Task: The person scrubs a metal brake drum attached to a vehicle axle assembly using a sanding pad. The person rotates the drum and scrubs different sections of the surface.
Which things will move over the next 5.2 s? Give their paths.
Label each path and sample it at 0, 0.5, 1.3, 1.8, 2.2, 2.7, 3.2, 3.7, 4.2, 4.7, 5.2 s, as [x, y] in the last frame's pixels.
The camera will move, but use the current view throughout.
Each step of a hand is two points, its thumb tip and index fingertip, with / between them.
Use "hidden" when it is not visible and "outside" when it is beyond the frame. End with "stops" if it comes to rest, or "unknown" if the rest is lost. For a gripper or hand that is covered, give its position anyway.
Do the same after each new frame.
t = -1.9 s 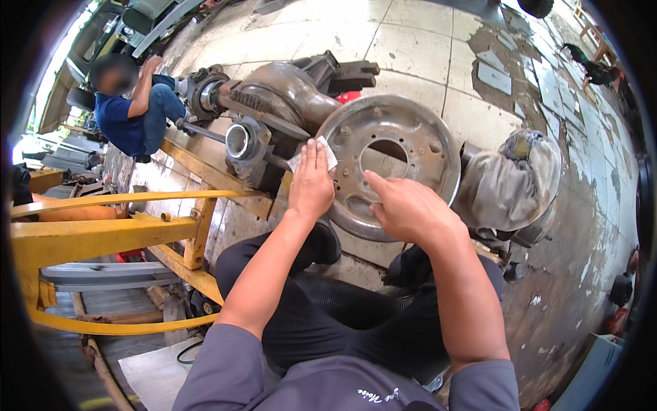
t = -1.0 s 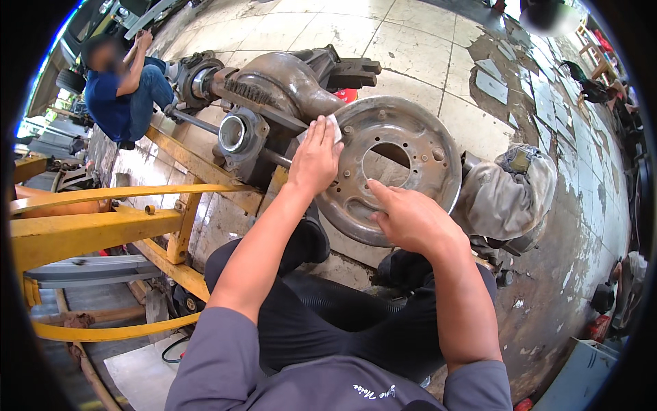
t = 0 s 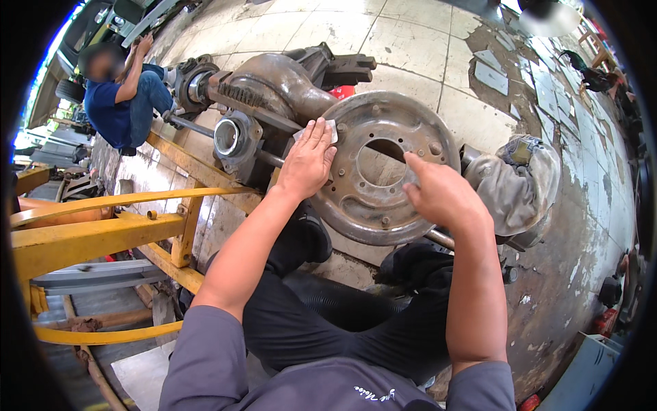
red sandpaper with white backing: [317, 133] [319, 133] [305, 150] [308, 146] [315, 138] [318, 132] [316, 132] [315, 135] [323, 116] stops
left hand: [333, 150]/[327, 127] [330, 148]/[323, 125] [322, 163]/[313, 139] [325, 159]/[315, 135] [329, 151]/[318, 129] [329, 145]/[321, 123] [328, 144]/[319, 124] [328, 149]/[318, 128] [335, 130]/[325, 111] [334, 133]/[328, 115] [335, 126]/[327, 110]
right hand: [411, 187]/[412, 160] [413, 183]/[415, 156] [407, 186]/[409, 159] [401, 188]/[404, 163] [402, 191]/[404, 168] [399, 190]/[401, 165] [391, 192]/[392, 165] [388, 196]/[388, 173] [385, 201]/[385, 172] [391, 198]/[392, 180] [390, 196]/[390, 174]

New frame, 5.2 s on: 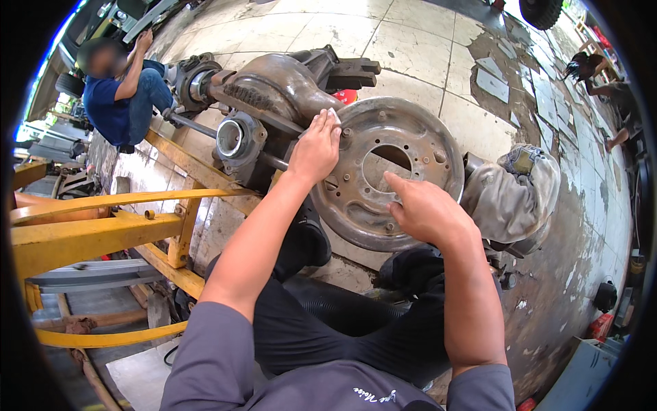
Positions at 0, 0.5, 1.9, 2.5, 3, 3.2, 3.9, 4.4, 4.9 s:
red sandpaper with white backing: [326, 120] hidden [328, 118] [329, 118] [338, 121] [337, 111] [350, 116] [344, 103] [342, 120]
right hand: [394, 203]/[394, 181] [395, 205]/[396, 178] [391, 207]/[390, 184] [387, 211]/[387, 184] [384, 213]/[385, 188] [383, 214]/[383, 190] [394, 210]/[394, 186] [392, 213]/[389, 186] [392, 212]/[389, 190]

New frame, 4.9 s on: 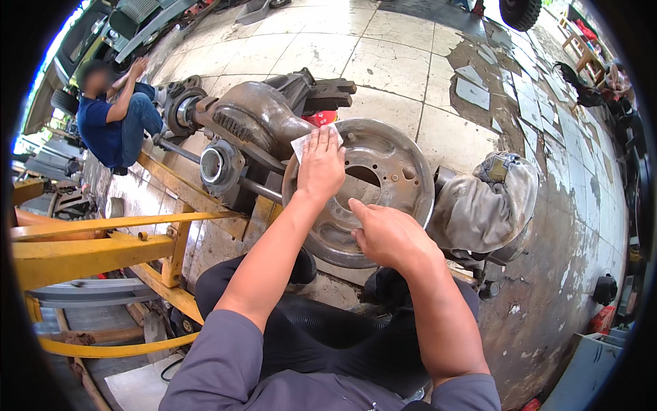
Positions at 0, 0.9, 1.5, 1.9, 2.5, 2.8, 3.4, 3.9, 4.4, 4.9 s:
red sandpaper with white backing: [315, 141] [319, 126] [319, 126] [314, 127] [309, 139] [306, 142] [302, 133] [293, 143] [295, 150] [293, 160]
left hand: [342, 141]/[330, 125] [345, 132]/[337, 115] [342, 135]/[335, 118] [336, 133]/[327, 117] [332, 146]/[323, 129] [329, 147]/[320, 131] [323, 131]/[314, 123] [310, 139]/[305, 133] [300, 153]/[297, 146] [312, 166]/[305, 149]
right hand: [361, 229]/[359, 208] [351, 234]/[353, 213] [352, 234]/[353, 214] [351, 236]/[354, 216] [351, 234]/[355, 218] [352, 236]/[355, 219] [349, 238]/[352, 222] [348, 239]/[348, 224] [347, 238]/[346, 218] [353, 237]/[344, 217]

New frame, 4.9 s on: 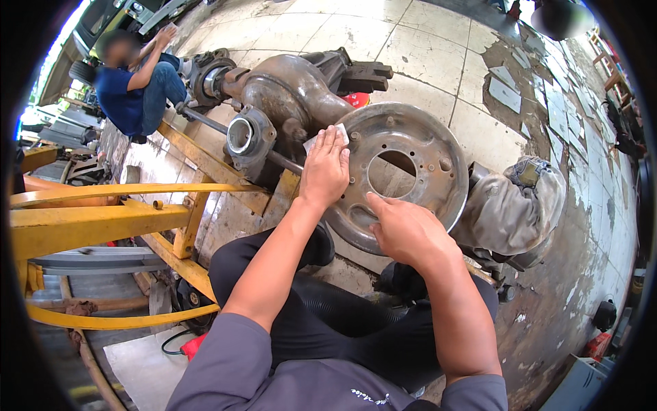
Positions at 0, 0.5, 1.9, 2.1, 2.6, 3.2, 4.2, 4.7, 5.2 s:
red sandpaper with white backing: [325, 140] [325, 141] [322, 168] [288, 152] hidden hidden hidden hidden hidden
wooden-handled wire brush: hidden hidden hidden hidden [298, 149] [298, 146] [294, 122] [346, 133] [351, 153]
left hand: [345, 147]/[338, 130] [340, 155]/[337, 133] [338, 176]/[335, 158] [290, 151]/[298, 151] [277, 156]/[279, 170] [264, 150]/[270, 167] [260, 157]/[268, 165] [274, 152]/[273, 168] [272, 153]/[273, 171]
right hand: [383, 225]/[376, 202] [386, 222]/[374, 203] [378, 225]/[378, 201] [376, 212]/[373, 186] [339, 127]/[340, 121] [346, 124]/[347, 120] [371, 96]/[383, 88] [406, 115]/[403, 91] [433, 106]/[426, 124]

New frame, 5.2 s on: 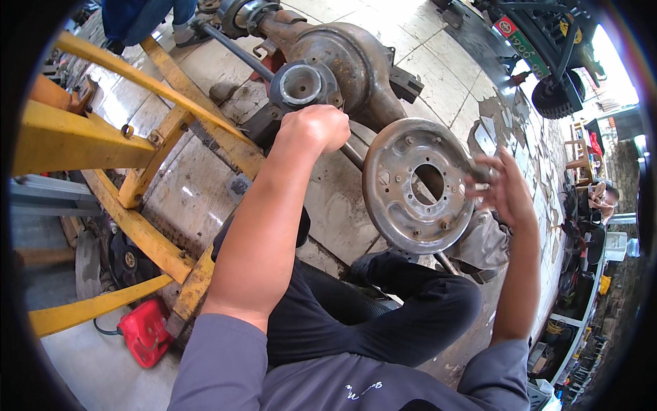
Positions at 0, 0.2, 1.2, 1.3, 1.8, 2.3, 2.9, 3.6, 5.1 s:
red sandpaper with white backing: hidden hidden [327, 93] [325, 93] [325, 91] [310, 82] [312, 81] [320, 84] [361, 95]
wooden-handled wire brush: [474, 174] [491, 203] [439, 136] [458, 129] [401, 152] [420, 128] [408, 106] [462, 136] [478, 174]
left hand: [342, 121]/[324, 138] [332, 126]/[332, 132] [327, 91]/[311, 117] [326, 91]/[311, 115] [328, 91]/[312, 109] [312, 83]/[302, 99] [315, 79]/[303, 100] [325, 83]/[310, 108] [372, 94]/[353, 113]
right hand: [498, 156]/[477, 161] [494, 217]/[495, 211] [440, 161]/[449, 140] [455, 147]/[469, 133] [424, 172]/[420, 146] [435, 142]/[435, 129] [430, 127]/[432, 111] [462, 158]/[470, 139] [476, 201]/[488, 179]

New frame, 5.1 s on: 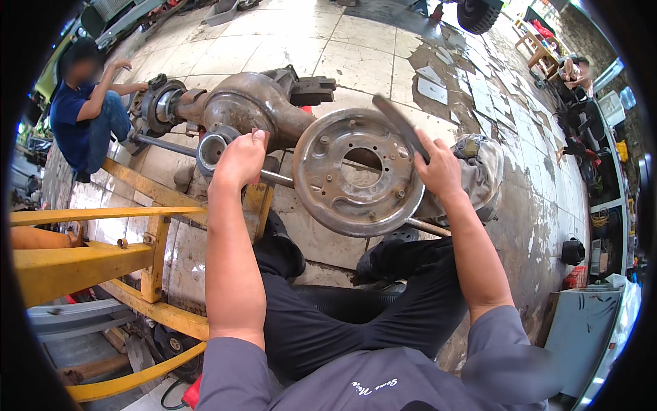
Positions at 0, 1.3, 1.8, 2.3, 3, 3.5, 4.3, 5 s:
red sandpaper with white backing: [256, 134] [289, 195] [304, 207] [304, 194] [316, 172] [349, 163] [336, 175] [332, 178]
left hand: [261, 128]/[262, 150] [307, 208]/[294, 187] [324, 219]/[309, 198] [321, 206]/[303, 188] [290, 148]/[318, 148] [294, 140]/[266, 129] [280, 152]/[265, 149] [281, 154]/[271, 153]
right hand: [418, 156]/[418, 128] [388, 147]/[384, 127] [380, 155]/[376, 134] [373, 156]/[366, 137] [351, 167]/[345, 148] [365, 170]/[365, 162] [331, 169]/[332, 161] [319, 166]/[329, 164]

